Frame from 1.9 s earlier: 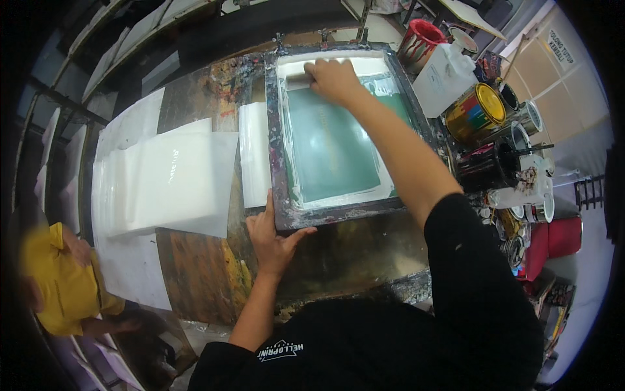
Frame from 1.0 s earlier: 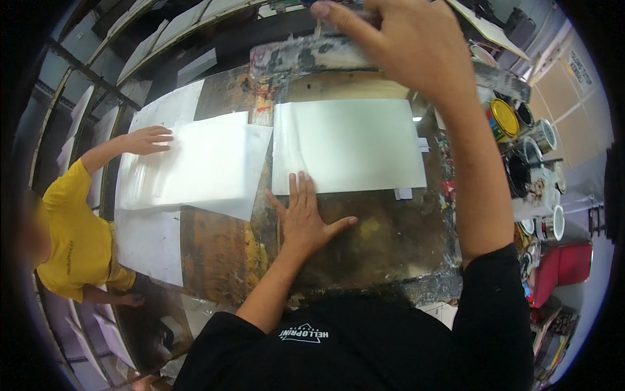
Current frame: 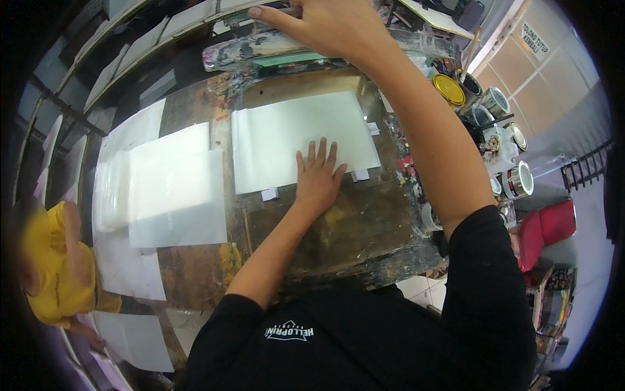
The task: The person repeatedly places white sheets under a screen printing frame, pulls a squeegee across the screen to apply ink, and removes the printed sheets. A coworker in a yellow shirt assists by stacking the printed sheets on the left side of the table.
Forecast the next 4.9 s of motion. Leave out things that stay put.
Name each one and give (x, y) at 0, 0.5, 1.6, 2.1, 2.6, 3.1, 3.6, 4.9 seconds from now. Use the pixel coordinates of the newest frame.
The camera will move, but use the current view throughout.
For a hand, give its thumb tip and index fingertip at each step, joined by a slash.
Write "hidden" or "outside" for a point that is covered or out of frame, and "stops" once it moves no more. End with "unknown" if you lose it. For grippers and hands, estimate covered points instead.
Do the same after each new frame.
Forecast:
screen printing frame with green mesh: (327, 51) (320, 40) (320, 56) (325, 131) (326, 128) (322, 98) (301, 35) (322, 43)
wooden squeegee: hidden hidden hidden (320, 180) (299, 88) (313, 101) hidden hidden
translucent white sheet: (303, 143) (306, 139) (246, 150) (246, 150) (246, 150) (246, 150) (302, 132) (136, 295)
left hand: (337, 169)/(328, 146) (343, 166)/(335, 145) (317, 144)/(288, 117) (302, 217)/(264, 183) (301, 216)/(260, 179) (294, 167)/(244, 133) (285, 177)/(247, 158) (335, 161)/(330, 144)
right hand: (258, 14)/(311, 26) outside/(312, 12) (269, 35)/(315, 37) (324, 188)/(316, 170) (299, 97)/(297, 88) (289, 113)/(328, 89) (260, 4)/(325, 23) outside/(319, 14)

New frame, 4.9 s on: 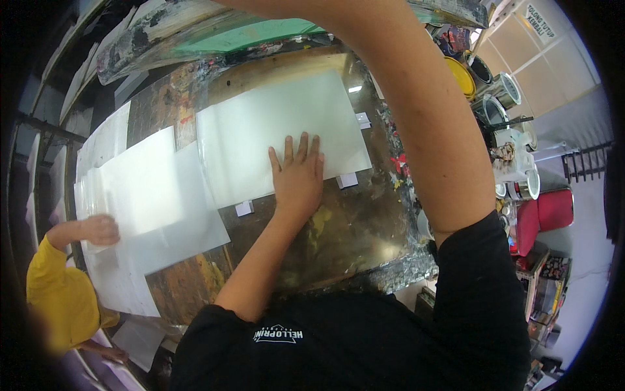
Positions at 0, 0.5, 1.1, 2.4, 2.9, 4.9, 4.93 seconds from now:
screen printing frame with green mesh: (278, 29) (274, 28) (304, 127) (257, 71) (255, 49) (280, 89) (276, 82)
wooden squeegee: hidden hidden (301, 186) (240, 34) hidden (259, 54) (252, 47)
translucent white sheet: (283, 137) (282, 140) (218, 157) (269, 143) (211, 187) (120, 372) (120, 372)
left hand: (319, 160)/(312, 138) (320, 159)/(302, 130) (287, 224)/(238, 192) (292, 210)/(239, 185) (171, 233)/(144, 226) (286, 207)/(229, 170) (289, 210)/(234, 176)
right hand: outside outside (310, 192)/(299, 176) (197, 55)/(281, 35) (168, 30)/(279, 21) (208, 92)/(279, 54) (205, 81)/(279, 47)

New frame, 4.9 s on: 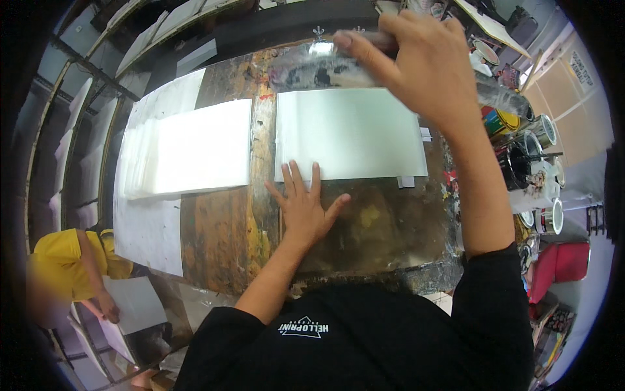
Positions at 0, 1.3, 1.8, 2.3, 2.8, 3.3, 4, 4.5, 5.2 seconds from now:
screen printing frame with green mesh: (391, 72) (398, 50) (398, 37) (397, 74) (376, 124) (370, 119) (399, 65) (397, 28) (380, 123)
wooden squeegee: (379, 42) hidden hidden (370, 45) (363, 170) (354, 78) (378, 27) (376, 109) (369, 177)
translucent white sheet: hidden (345, 133) (350, 136) (294, 133) (294, 133) (294, 133) (354, 130) (343, 120) (119, 291)
left hand: (350, 194)/(308, 151) (386, 165)/(380, 142) (390, 169)/(389, 146) (335, 130)/(282, 93) (339, 210)/(305, 170) (341, 211)/(303, 165) (288, 136)/(273, 128) (254, 125)/(248, 123) (337, 199)/(302, 163)
right hand: (341, 53)/(393, 49) (341, 2)/(397, 27) outside/(408, 22) (338, 52)/(387, 43) (368, 178)/(362, 162) (355, 86)/(352, 74) (345, 35)/(395, 38) outside/(399, 12) (377, 186)/(367, 167)

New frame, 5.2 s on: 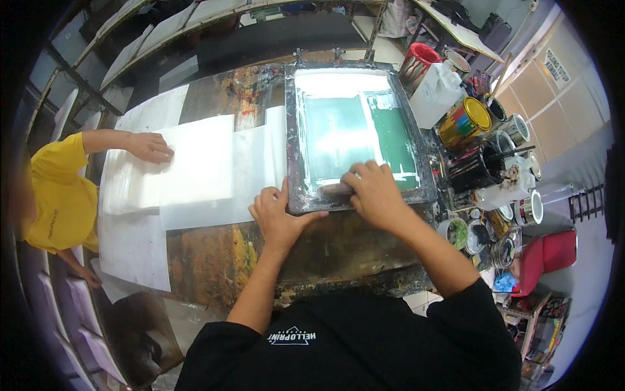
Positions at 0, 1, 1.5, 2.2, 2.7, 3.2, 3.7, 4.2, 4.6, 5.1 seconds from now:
screen printing frame with green mesh: (356, 137) (357, 137) (369, 84) (371, 64) (356, 133) (349, 128) (367, 81) (368, 96) (354, 137) (351, 136)
wooden squeegee: (349, 189) (344, 160) (347, 49) (343, 23) (348, 175) (346, 173) (354, 125) (362, 68) (346, 193) (323, 87)
translucent white sheet: (276, 132) (276, 132) (337, 146) (285, 142) (201, 164) (201, 164) (201, 164) (201, 164) hidden hidden
translucent white sheet: hidden hidden hidden (277, 144) (277, 144) (277, 144) (336, 148) (276, 146) stops
left hand: (319, 212)/(283, 178) (322, 214)/(283, 177) (269, 146)/(250, 137) (202, 158)/(187, 147) (330, 207)/(291, 161) (328, 210)/(277, 167) (379, 229)/(362, 176) (349, 184)/(294, 142) (324, 220)/(285, 178) (323, 226)/(282, 179)
right hand: (356, 197)/(347, 179) (346, 170)/(348, 153) (313, 53)/(364, 54) (310, 22)/(367, 41) (356, 182)/(352, 163) (357, 185)/(350, 157) (365, 39)/(362, 22) (364, 86)/(356, 63) (352, 201)/(345, 186) (328, 95)/(324, 86)

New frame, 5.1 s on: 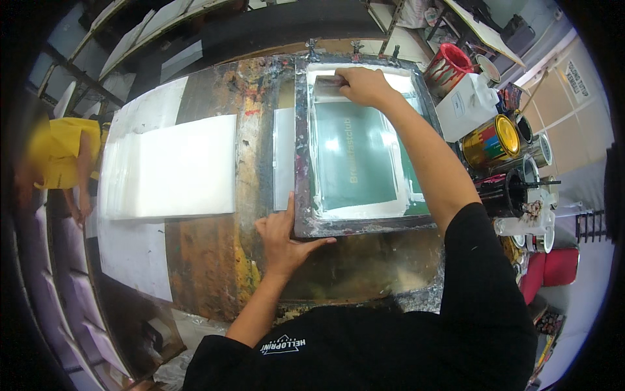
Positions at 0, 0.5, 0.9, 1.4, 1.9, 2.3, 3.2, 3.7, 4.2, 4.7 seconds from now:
screen printing frame with green mesh: (369, 147) (374, 145) (397, 86) (361, 56) (358, 64) (359, 69) (357, 66) (358, 71) (359, 74) (378, 86)
wooden squeegee: (339, 84) (371, 191) (401, 48) hidden hidden hidden hidden hidden hidden (422, 61)
translucent white sheet: (283, 158) (283, 158) (347, 162) (227, 149) (37, 269) stops
bundle of white sheets: (173, 169) (173, 169) (173, 169) (173, 169) (173, 169) (159, 180) (160, 181) (162, 182) (168, 177) (171, 172)
left hand: (331, 244)/(289, 193) (336, 218)/(290, 174) (288, 167)/(274, 154) (189, 133)/(177, 123) (145, 172)/(127, 163) (149, 168)/(134, 163) (145, 169)/(132, 153) (148, 156)/(138, 141) (148, 166)/(134, 148) (151, 168)/(133, 152)
right hand: (343, 94)/(339, 82) (367, 201)/(387, 181) (364, 42)/(422, 60) (377, 11)/(438, 37) (383, 27)/(437, 48) (392, 30)/(441, 51) (391, 33)/(440, 54) (394, 36)/(442, 52) (390, 39)/(438, 58) (373, 47)/(432, 70)

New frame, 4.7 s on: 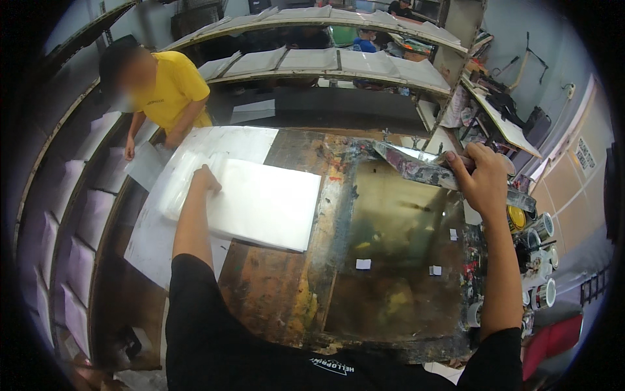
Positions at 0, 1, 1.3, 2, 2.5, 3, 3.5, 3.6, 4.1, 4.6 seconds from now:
screen printing frame with green mesh: (444, 176) (457, 174) (457, 172) (464, 147) (463, 147) (457, 153) (456, 157) (456, 158) (451, 161) (450, 160)
wooden squeegee: (469, 163) (459, 155) (460, 151) hidden hidden hidden hidden hidden hidden hidden
bundle of white sheets: (249, 202) (247, 201) (249, 198) (243, 126) (392, 207) (383, 220) (385, 221) (386, 221) (397, 223) (393, 223)
left hand: (216, 192)/(201, 171) (211, 188)/(194, 168) (209, 178)/(196, 159) (244, 85)/(227, 80) (339, 175)/(329, 176) (341, 193)/(330, 189) (347, 199)/(335, 194) (348, 197)/(336, 190) (392, 234)/(388, 196) (415, 265)/(419, 242)
right hand: (448, 154)/(472, 169) (446, 146)/(470, 161) (443, 145)/(466, 159) (437, 102)/(447, 117) (442, 99)/(449, 107) (442, 95)/(461, 113) (443, 101)/(461, 117) stops

